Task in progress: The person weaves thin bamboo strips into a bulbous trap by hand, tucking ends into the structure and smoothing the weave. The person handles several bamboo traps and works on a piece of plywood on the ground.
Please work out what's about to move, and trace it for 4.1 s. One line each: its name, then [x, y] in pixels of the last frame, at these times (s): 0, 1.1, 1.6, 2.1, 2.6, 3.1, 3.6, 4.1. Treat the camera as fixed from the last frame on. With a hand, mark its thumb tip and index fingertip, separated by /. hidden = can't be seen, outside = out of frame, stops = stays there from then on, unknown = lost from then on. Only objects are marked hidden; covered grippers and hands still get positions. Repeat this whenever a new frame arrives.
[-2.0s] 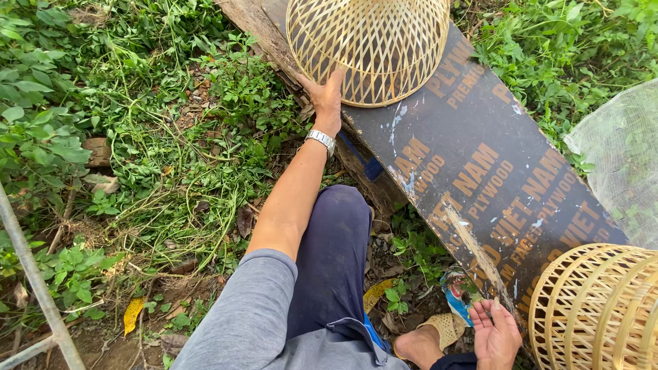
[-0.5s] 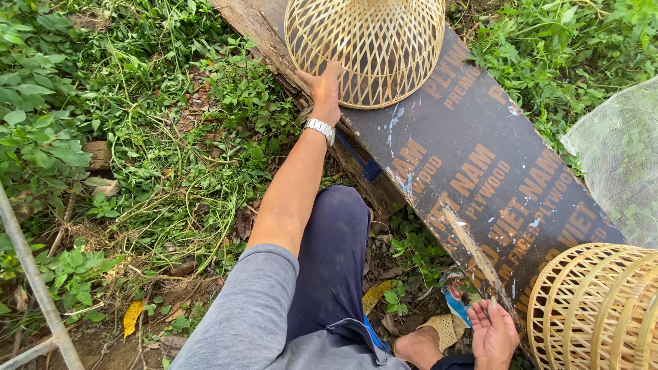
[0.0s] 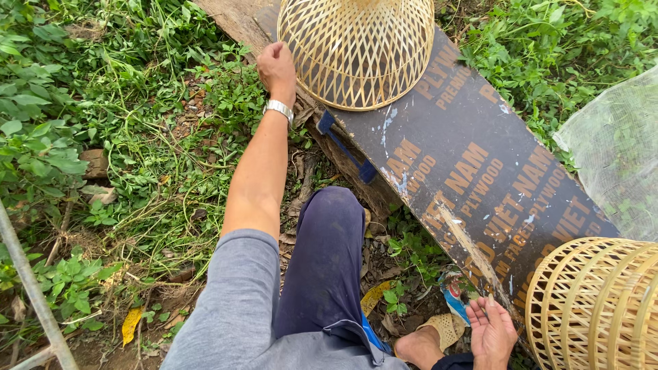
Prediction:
left hand: [284, 46]/[284, 43] [284, 36]/[286, 38] [287, 37]/[290, 44] [335, 110]/[306, 101] [370, 98]/[340, 81] [490, 154]/[489, 136] [469, 199]/[463, 188] [470, 195]/[461, 184]
right hand: [491, 301]/[488, 300] [490, 303]/[487, 302] [489, 303]/[487, 302] [551, 311]/[563, 306] outside outside outside outside

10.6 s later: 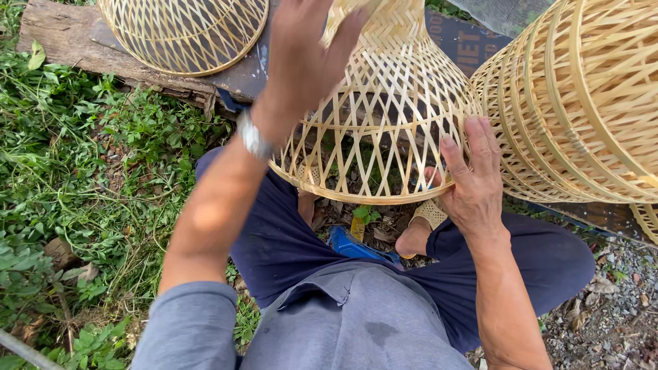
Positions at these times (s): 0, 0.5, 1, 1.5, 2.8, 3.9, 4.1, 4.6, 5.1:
left hand: [345, 49]/[334, 16] [293, 204]/[340, 149] [332, 160]/[364, 127] [340, 168]/[371, 133] [337, 174]/[374, 134] [322, 169]/[355, 131] [319, 168]/[353, 130] [306, 167]/[335, 126] [303, 168]/[337, 130]
right hand: [427, 167]/[444, 135] [421, 175]/[439, 145] [431, 173]/[439, 157] [413, 169]/[405, 137] [408, 164]/[404, 140] [408, 165]/[403, 154] [405, 163]/[399, 154] [420, 161]/[421, 149] [409, 174]/[401, 152]

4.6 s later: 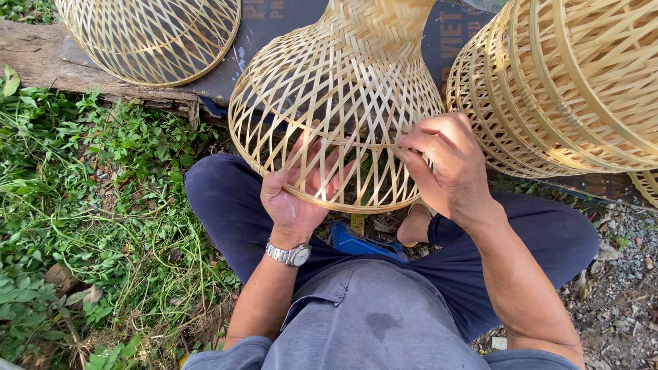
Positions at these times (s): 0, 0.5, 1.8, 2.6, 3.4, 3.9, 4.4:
left hand: [288, 172]/[314, 126] [286, 173]/[317, 130] [301, 174]/[329, 136] [310, 179]/[326, 133] [307, 181]/[325, 136] stops
right hand: [403, 154]/[403, 141] [394, 167]/[384, 147] [376, 167]/[366, 141] [377, 173]/[364, 143] [371, 161]/[367, 146] [392, 152]/[392, 141] [377, 159]/[372, 146]

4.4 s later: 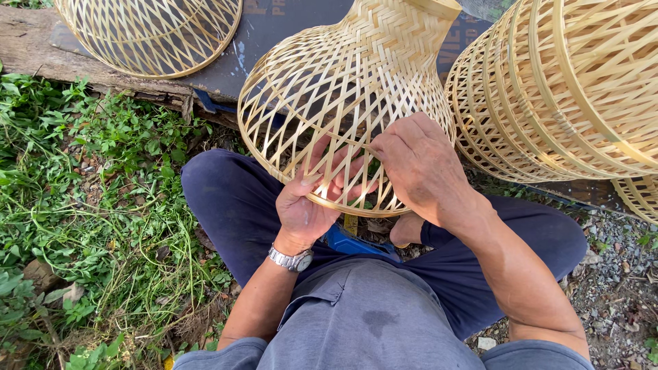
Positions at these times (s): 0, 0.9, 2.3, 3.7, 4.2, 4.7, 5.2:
bell-shaped woven bamboo trap: [352, 103] [349, 98] [342, 96] [330, 90] [329, 90] [328, 90] [320, 79]
left hand: [310, 183]/[328, 135] [298, 174]/[312, 127] [284, 168]/[297, 121] [268, 161]/[296, 124] [270, 162]/[294, 122] [271, 161]/[298, 123] [257, 150]/[294, 99]
right hand: [382, 161]/[378, 147] [388, 165]/[391, 144] [368, 181]/[387, 146] [353, 188]/[380, 140] [351, 188]/[382, 139] [354, 188]/[382, 140] [372, 152]/[413, 109]

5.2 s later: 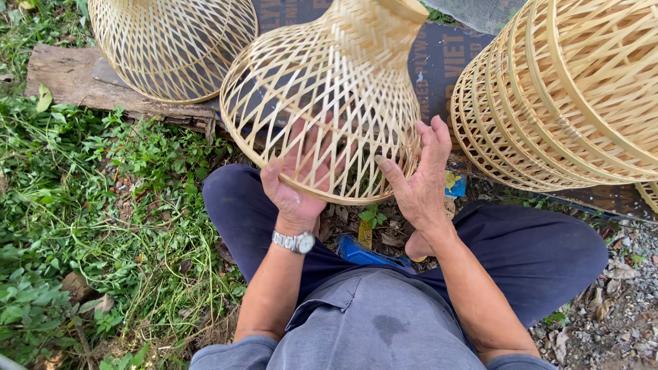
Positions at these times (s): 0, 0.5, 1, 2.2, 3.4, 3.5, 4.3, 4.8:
bell-shaped woven bamboo trap: [329, 97] [328, 99] [326, 101] [369, 86] [350, 77] [350, 68] stops
left hand: [270, 162]/[306, 116] [250, 161]/[293, 122] [252, 162]/[300, 125] [295, 133]/[322, 113] [346, 155]/[360, 148] [354, 149]/[370, 151] [345, 114]/[306, 119] [344, 115]/[305, 121]
right hand: [380, 164]/[420, 122] [345, 201]/[372, 139] [339, 188]/[369, 143] unknown

